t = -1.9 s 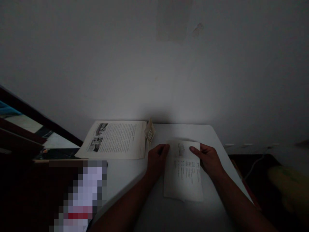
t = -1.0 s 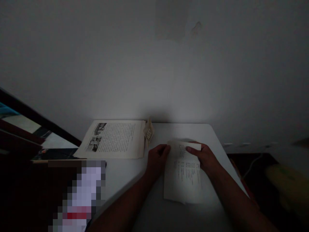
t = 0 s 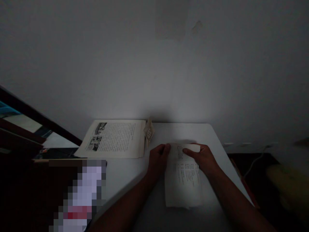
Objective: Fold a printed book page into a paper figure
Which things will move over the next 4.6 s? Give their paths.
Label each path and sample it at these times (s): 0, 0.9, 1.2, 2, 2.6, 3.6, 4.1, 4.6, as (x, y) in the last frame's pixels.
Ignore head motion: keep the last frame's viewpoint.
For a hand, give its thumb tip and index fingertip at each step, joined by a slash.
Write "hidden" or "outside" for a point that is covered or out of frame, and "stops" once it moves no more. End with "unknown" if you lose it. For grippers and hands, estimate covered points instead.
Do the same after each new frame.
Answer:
left hand: (170, 145)/(171, 151) (168, 146)/(169, 154) (168, 146)/(167, 155) (167, 145)/(167, 153) (165, 143)/(165, 152) (169, 150)/(169, 152) (170, 150)/(171, 151) (171, 150)/(172, 151)
right hand: (184, 150)/(183, 148) (191, 150)/(192, 152) (191, 150)/(190, 150) (190, 148)/(189, 150) (192, 149)/(192, 156) (190, 150)/(191, 151) (188, 150)/(189, 151) (192, 154)/(187, 152)

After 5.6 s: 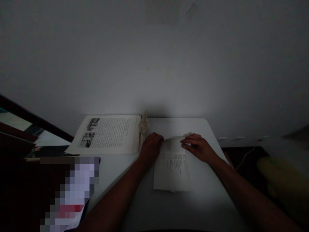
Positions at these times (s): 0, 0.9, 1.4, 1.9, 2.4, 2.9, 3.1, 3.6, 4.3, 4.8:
printed paper page: (172, 164) (171, 165) (169, 165) (169, 165) (168, 165) (168, 164) (168, 164) (168, 164) (170, 164) (192, 160)
left hand: (162, 140)/(164, 142) (162, 141)/(164, 143) (162, 140)/(163, 142) (162, 140)/(163, 142) (160, 141)/(162, 142) (160, 141)/(163, 142) (160, 141)/(163, 142) (160, 140)/(162, 142) (161, 140)/(162, 142) (163, 145)/(166, 135)
right hand: (184, 146)/(181, 143) (187, 159)/(182, 145) (182, 154)/(180, 151) (185, 166)/(180, 149) (178, 159)/(177, 154) (183, 176)/(178, 152) (185, 182)/(178, 153) (183, 179)/(178, 158) (187, 170)/(182, 156) (192, 143)/(189, 139)

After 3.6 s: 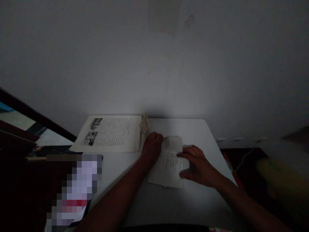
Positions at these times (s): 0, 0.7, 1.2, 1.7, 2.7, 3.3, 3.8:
printed paper page: (168, 162) (170, 162) (190, 157) (183, 139) (178, 147) (175, 150) (175, 139)
left hand: (160, 139)/(162, 141) (161, 139)/(162, 141) (163, 143)/(165, 134) (166, 142)/(166, 149) (168, 143)/(162, 150) (167, 147)/(169, 147) (163, 142)/(166, 138)
right hand: (182, 177)/(178, 156) (185, 167)/(181, 155) (191, 141)/(188, 139) unknown

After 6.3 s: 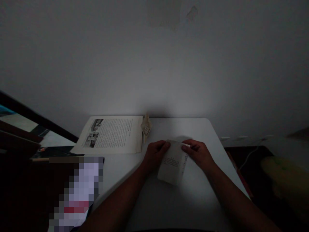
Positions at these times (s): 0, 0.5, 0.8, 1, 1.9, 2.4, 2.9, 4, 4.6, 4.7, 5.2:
printed paper page: (173, 162) (175, 163) (173, 161) (173, 161) (173, 161) (177, 166) (173, 169) (191, 169) (190, 169) (190, 172) (183, 184)
left hand: (170, 144)/(169, 152) (169, 144)/(170, 152) (168, 143)/(168, 151) (168, 143)/(169, 150) (167, 142)/(166, 151) (168, 145)/(166, 152) (170, 147)/(170, 149) (173, 151)/(172, 154) (171, 149)/(166, 153) (172, 149)/(168, 153) (176, 153)/(176, 157)

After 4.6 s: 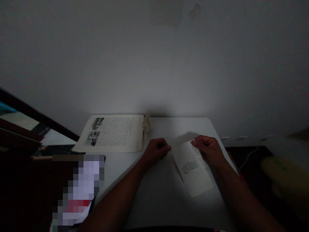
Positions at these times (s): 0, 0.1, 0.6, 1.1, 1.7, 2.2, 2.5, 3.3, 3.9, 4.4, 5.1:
printed paper page: (191, 168) (191, 170) (184, 182) (180, 168) (177, 151) (180, 144) (178, 147) (181, 145) (180, 144) (175, 150) (175, 150)
left hand: (173, 147)/(167, 151) (173, 147)/(169, 151) (177, 151)/(177, 156) (172, 142)/(171, 146) (165, 138)/(166, 140) (172, 144)/(174, 142) (175, 149)/(179, 145) (169, 145)/(173, 142) (168, 142)/(166, 137) (168, 144)/(168, 145) (169, 151)/(168, 146)
right hand: (192, 143)/(193, 145) (190, 145)/(191, 148) (179, 153)/(181, 157) (181, 153)/(186, 158) (193, 144)/(194, 148) (187, 143)/(188, 136) (180, 148)/(180, 144) (199, 134)/(197, 134) (189, 137)/(191, 130) (176, 149)/(173, 145) (175, 148)/(172, 139)

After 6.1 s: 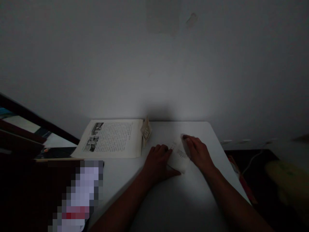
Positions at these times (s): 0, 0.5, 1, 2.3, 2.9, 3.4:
printed paper page: (179, 155) (176, 151) (168, 143) (168, 143) (173, 143) (172, 140)
left hand: (180, 175)/(173, 152) (164, 153)/(165, 155) (157, 144)/(158, 148) (160, 144)/(158, 140) (164, 159)/(166, 153) (165, 155)/(165, 154)
right hand: (188, 140)/(183, 136) (191, 137)/(188, 132) (178, 168)/(171, 150) (178, 163)/(170, 154) (177, 161)/(169, 156) (178, 154)/(175, 154)

